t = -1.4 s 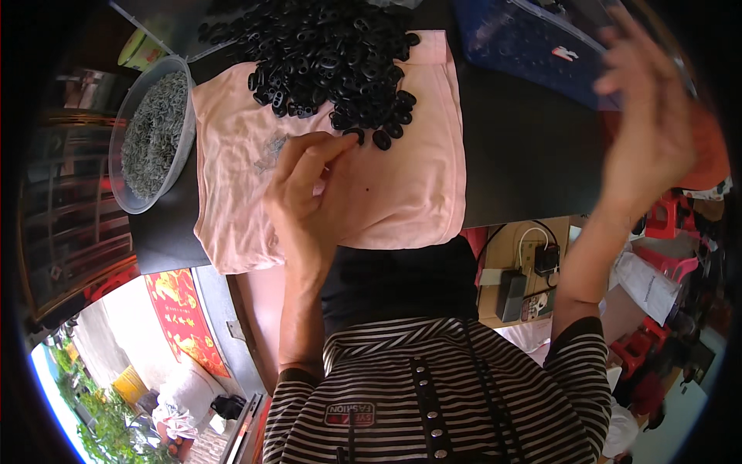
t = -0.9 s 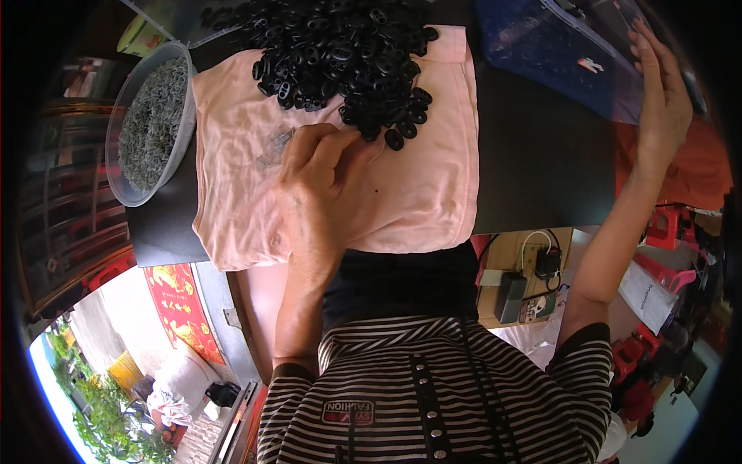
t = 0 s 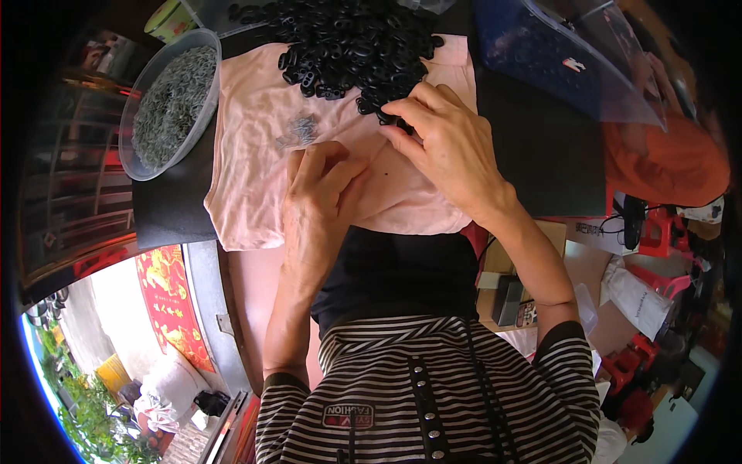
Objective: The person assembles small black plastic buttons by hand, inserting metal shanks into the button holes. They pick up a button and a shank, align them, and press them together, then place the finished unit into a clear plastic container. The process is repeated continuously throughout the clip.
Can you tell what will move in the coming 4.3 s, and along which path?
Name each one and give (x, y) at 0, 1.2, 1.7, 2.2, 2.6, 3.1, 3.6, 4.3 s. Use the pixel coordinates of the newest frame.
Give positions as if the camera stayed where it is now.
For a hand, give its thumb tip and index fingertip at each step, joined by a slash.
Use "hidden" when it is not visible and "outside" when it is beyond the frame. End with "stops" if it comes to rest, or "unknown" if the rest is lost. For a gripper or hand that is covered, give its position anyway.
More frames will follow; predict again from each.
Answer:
small black plastic button insert: hidden (349, 142) (368, 156) (399, 190) (398, 193) (390, 187) (365, 170) (332, 148)
tiny metal spring shank: hidden hidden hidden hidden hidden (291, 120) (314, 119) (333, 148)
left hand: (361, 176)/(362, 161) (339, 150)/(348, 143) (360, 164)/(362, 143) (391, 195)/(398, 186) (393, 206)/(399, 189) (385, 195)/(389, 180) (305, 158)/(301, 140) (331, 160)/(326, 155)
right hand: (393, 130)/(399, 119) (383, 132)/(382, 121) (383, 114)/(378, 105) (293, 128)/(292, 120) (287, 132)/(288, 128) (302, 116)/(298, 112) (322, 112)/(317, 111) (348, 142)/(341, 132)

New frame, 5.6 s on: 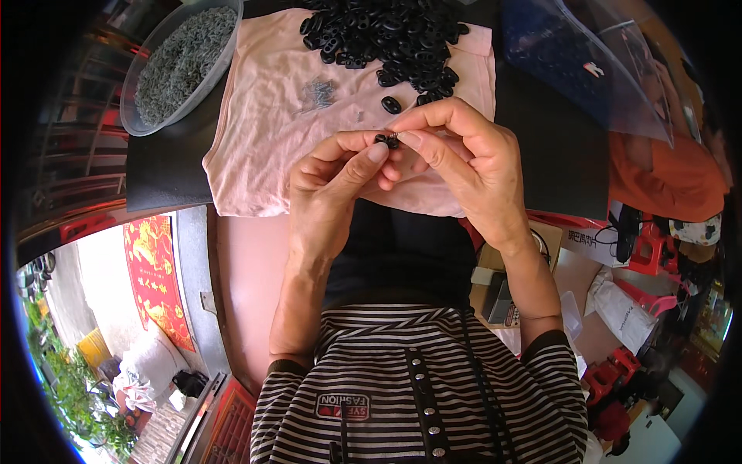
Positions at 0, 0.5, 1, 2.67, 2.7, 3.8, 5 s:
small black plastic button insert: (386, 142) (389, 147) (395, 154) (393, 149) (394, 148) (376, 137) (385, 135)
tiny metal spring shank: (395, 136) (397, 143) (401, 148) (401, 152) (401, 149) (388, 135) hidden
black oval button shell: (391, 104) (391, 104) (391, 104) (391, 104) (391, 104) (405, 108) (400, 132)
left hand: (375, 146)/(386, 139) (381, 150)/(387, 145) (387, 155)/(392, 150) (387, 154)/(393, 151) (389, 153)/(395, 150) (372, 140)/(379, 138) (381, 143)/(388, 129)
right hand: (414, 138)/(405, 126) (417, 140)/(406, 134) (419, 143)/(412, 135) (417, 149)/(409, 145) (418, 149)/(409, 144) (422, 110)/(413, 114) (422, 132)/(415, 130)

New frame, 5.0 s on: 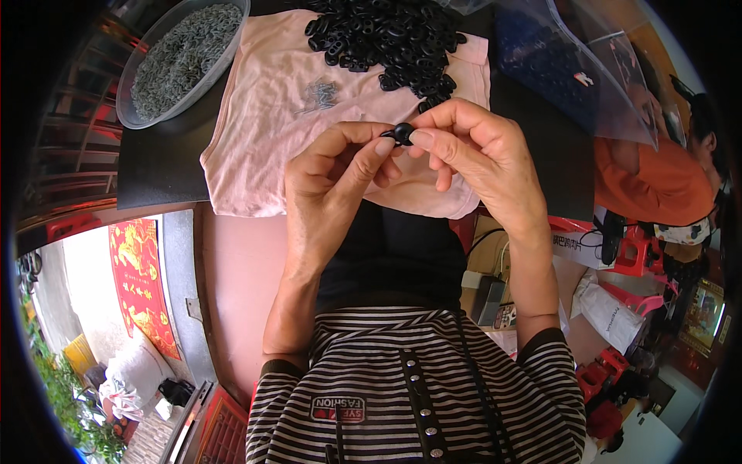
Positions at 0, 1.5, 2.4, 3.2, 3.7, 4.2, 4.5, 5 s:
black oval button shell: (403, 133) (397, 134) (417, 161) hidden hidden hidden hidden hidden
left hand: (385, 143)/(391, 130) (375, 137)/(390, 135) (401, 178)/(398, 155) (413, 121)/(414, 103) (388, 118)/(390, 101) (353, 133)/(351, 119) stops
right hand: (425, 134)/(417, 133) (418, 141)/(420, 116) (427, 181)/(424, 146) (635, 53)/(640, 37) (613, 49)/(610, 36) (458, 94)/(461, 84) (403, 93)/(403, 81) (420, 96)/(414, 86)

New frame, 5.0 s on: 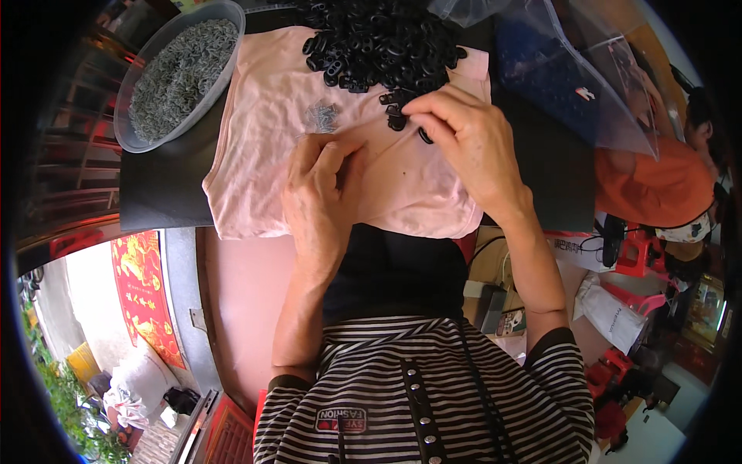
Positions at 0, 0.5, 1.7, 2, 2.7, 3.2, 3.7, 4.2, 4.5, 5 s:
small black plastic button insert: (397, 122) (402, 126) (389, 188) (363, 164) (383, 165) (359, 164) (362, 161) (398, 184) (406, 178) (383, 176)
tiny metal spring shank: hidden hidden hidden (394, 145) (389, 165) (399, 170) (409, 176) (420, 182) (421, 186) (418, 180)
left hand: (359, 156)/(354, 147) (368, 158)/(367, 137) (374, 193)/(374, 182) (363, 178)/(364, 164) (381, 177)/(374, 167) (335, 151)/(333, 140) (358, 173)/(356, 159) (384, 192)/(389, 175) (394, 193)/(400, 167) (378, 185)/(386, 165)
right hand: (421, 118)/(415, 108) (417, 135)/(410, 104) (382, 144)/(380, 136) (407, 149)/(406, 147) (402, 168)/(403, 166) (438, 170)/(438, 161) (423, 175)/(423, 167) (437, 186)/(427, 175) (437, 191)/(428, 176) (437, 185)/(430, 169)

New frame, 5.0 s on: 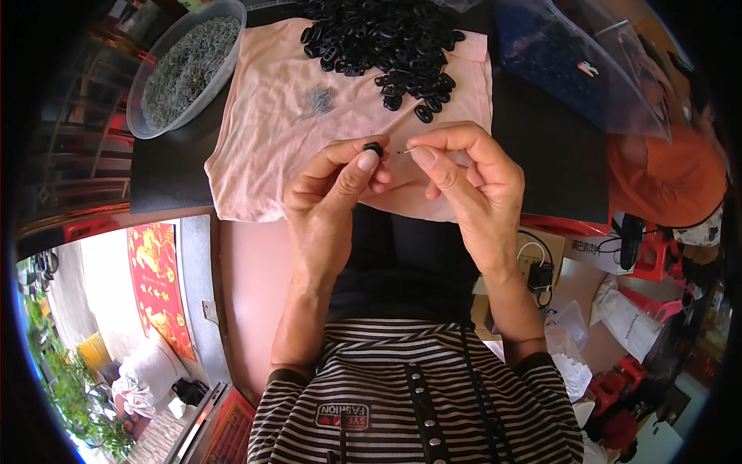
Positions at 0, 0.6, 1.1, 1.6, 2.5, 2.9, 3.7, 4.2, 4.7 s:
small black plastic button insert: (372, 150) (373, 152) (380, 149) (383, 157) (384, 146) (382, 145) (366, 127) (371, 132) (379, 135)
tiny metal spring shank: (407, 151) (384, 151) (387, 148) (391, 154) (397, 148) (396, 148) (381, 125) (386, 130) hidden
black oval button shell: (423, 114) (423, 114) (423, 114) (423, 114) (423, 114) (423, 114) (402, 112) (404, 123) (400, 130)
small black plastic button insert: (392, 102) (392, 102) (392, 102) (392, 102) (392, 102) (395, 100) (381, 115) stops
left hand: (367, 158)/(377, 139) (362, 158)/(377, 150) (375, 158)/(387, 154) (374, 162)/(385, 156) (380, 155)/(383, 144) (378, 155)/(381, 146) (361, 133)/(373, 130) (367, 139)/(376, 138) (373, 145)/(380, 134)
right hand: (426, 155)/(420, 140) (402, 148)/(393, 140) (404, 152)/(399, 145) (409, 154)/(403, 146) (403, 110)/(410, 95) (404, 111)/(404, 94) (412, 121)/(398, 94) (415, 134)/(400, 104) (412, 139)/(395, 106)

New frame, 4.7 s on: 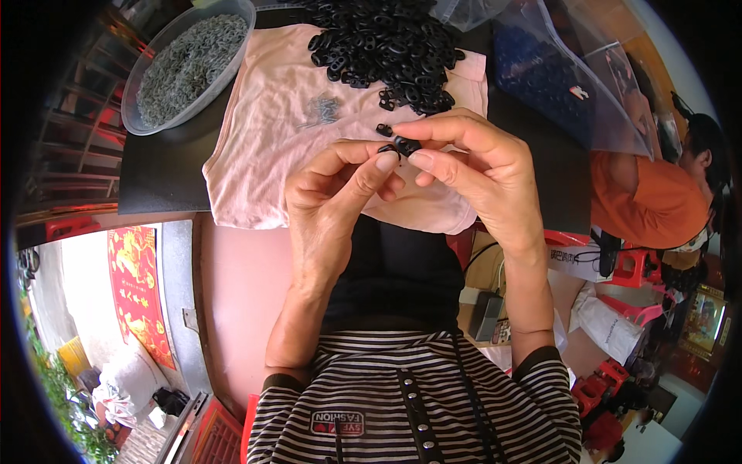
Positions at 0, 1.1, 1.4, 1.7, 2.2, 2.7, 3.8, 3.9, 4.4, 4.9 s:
black oval button shell: (407, 146) (406, 150) (405, 158) (403, 157) (417, 169) (420, 183) hidden hidden hidden hidden
small black plastic button insert: (384, 130) (384, 130) (384, 130) (384, 130) (384, 130) (384, 130) (387, 135) (403, 144) (371, 206) (355, 185)
left hand: (383, 159)/(388, 149) (386, 163)/(400, 152) (392, 168)/(405, 160) (384, 162)/(402, 161) (398, 174)/(398, 146) (403, 196)/(407, 176) (378, 146)/(381, 128) (389, 161)/(390, 143) (363, 220)/(352, 201) (351, 191)/(346, 175)
right hand: (421, 155)/(408, 123) (427, 159)/(419, 133) (424, 168)/(413, 143) (422, 169)/(416, 141) (429, 192)/(430, 153) (431, 198)/(435, 171) (620, 71)/(622, 56) (625, 73)/(635, 63) (350, 135)/(354, 129) (351, 170)/(357, 143)

